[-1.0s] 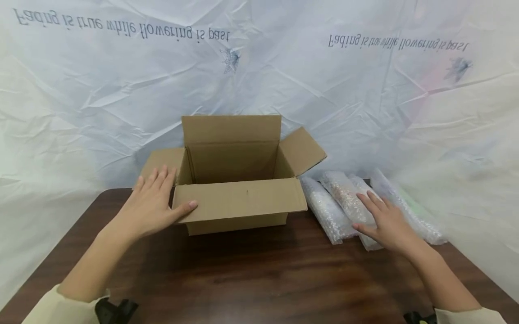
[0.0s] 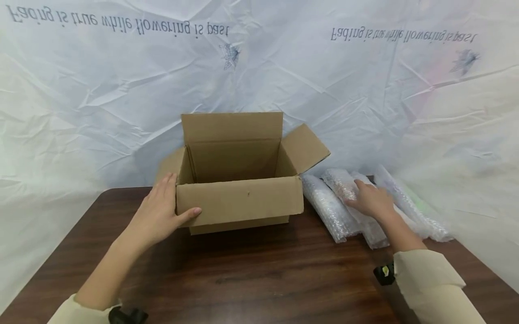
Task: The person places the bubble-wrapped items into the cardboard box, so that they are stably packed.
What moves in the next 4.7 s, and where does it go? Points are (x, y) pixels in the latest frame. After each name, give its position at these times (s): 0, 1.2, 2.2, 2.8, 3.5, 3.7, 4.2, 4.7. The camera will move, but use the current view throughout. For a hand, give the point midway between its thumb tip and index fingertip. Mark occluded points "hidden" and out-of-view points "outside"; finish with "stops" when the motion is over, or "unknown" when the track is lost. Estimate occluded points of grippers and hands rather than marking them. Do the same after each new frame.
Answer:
bubble-wrapped multicolored item with blue spot: (350, 193) (361, 177) (327, 117) (250, 140) (243, 164) (243, 165) (242, 167) hidden
right hand: (354, 191) (364, 177) (336, 131) (274, 152) (256, 167) (256, 166) (255, 164) (258, 173)

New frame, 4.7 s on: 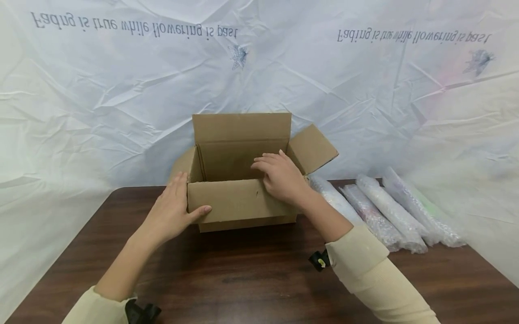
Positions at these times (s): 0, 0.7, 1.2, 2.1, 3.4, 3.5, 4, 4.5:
wide white bubble-wrapped item: (338, 204) (338, 204) (338, 204) (332, 202) (347, 152) (351, 147) (355, 133) (301, 125)
right hand: (261, 169) (350, 161) (332, 198) (337, 195) (360, 156) (362, 154) (360, 146) (312, 145)

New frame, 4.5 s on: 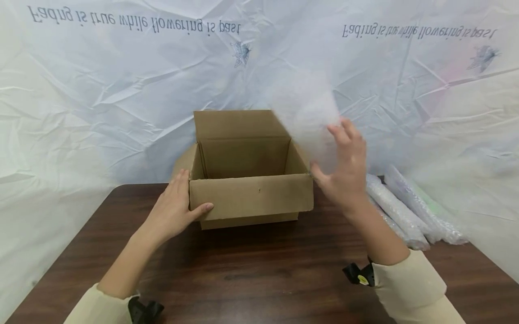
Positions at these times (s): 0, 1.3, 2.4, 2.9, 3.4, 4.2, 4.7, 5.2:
wide white bubble-wrapped item: (315, 124) (249, 160) (238, 175) stops
slim white bubble-wrapped roll: (395, 208) (395, 208) (395, 208) (395, 208) (389, 201) (390, 197) (390, 188) (387, 177)
right hand: (323, 145) (260, 165) (292, 147) (386, 149) (387, 194) (394, 193) (393, 184) (394, 173)

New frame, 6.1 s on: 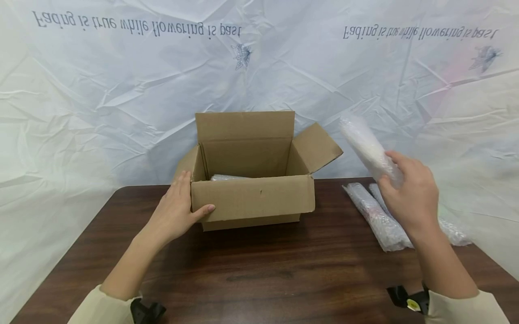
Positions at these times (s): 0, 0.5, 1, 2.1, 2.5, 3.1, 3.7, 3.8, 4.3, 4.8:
slim white bubble-wrapped roll: (383, 165) (342, 161) (288, 156) (254, 171) (254, 162) (250, 147) (251, 176) stops
right hand: (391, 163) (355, 164) (304, 166) (268, 168) (267, 158) (261, 144) (285, 142) (302, 138) (375, 157) (374, 205)

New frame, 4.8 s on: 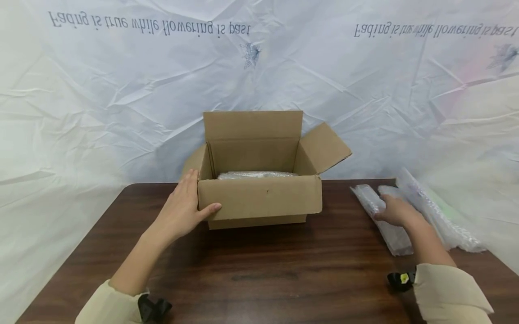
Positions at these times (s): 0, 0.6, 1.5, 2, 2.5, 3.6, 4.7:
bubble-wrapped pink item: (384, 218) (382, 217) (381, 195) (380, 179) (380, 164) (339, 146) (265, 158)
right hand: (383, 208) (385, 212) (382, 188) (385, 175) (387, 163) (345, 150) (272, 158)

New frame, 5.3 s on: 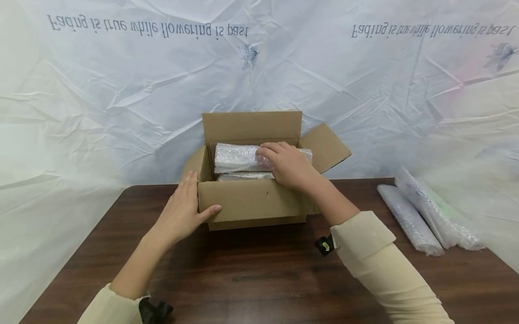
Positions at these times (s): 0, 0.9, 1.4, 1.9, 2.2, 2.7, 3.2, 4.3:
bubble-wrapped pink item: (262, 158) (263, 175) stops
bubble-wrapped purple and green item: (438, 211) (438, 211) (438, 211) (438, 211) (438, 211) (440, 205) (442, 201) (440, 174)
right hand: (266, 158) (269, 143) (319, 136) (422, 161) (436, 180) unknown

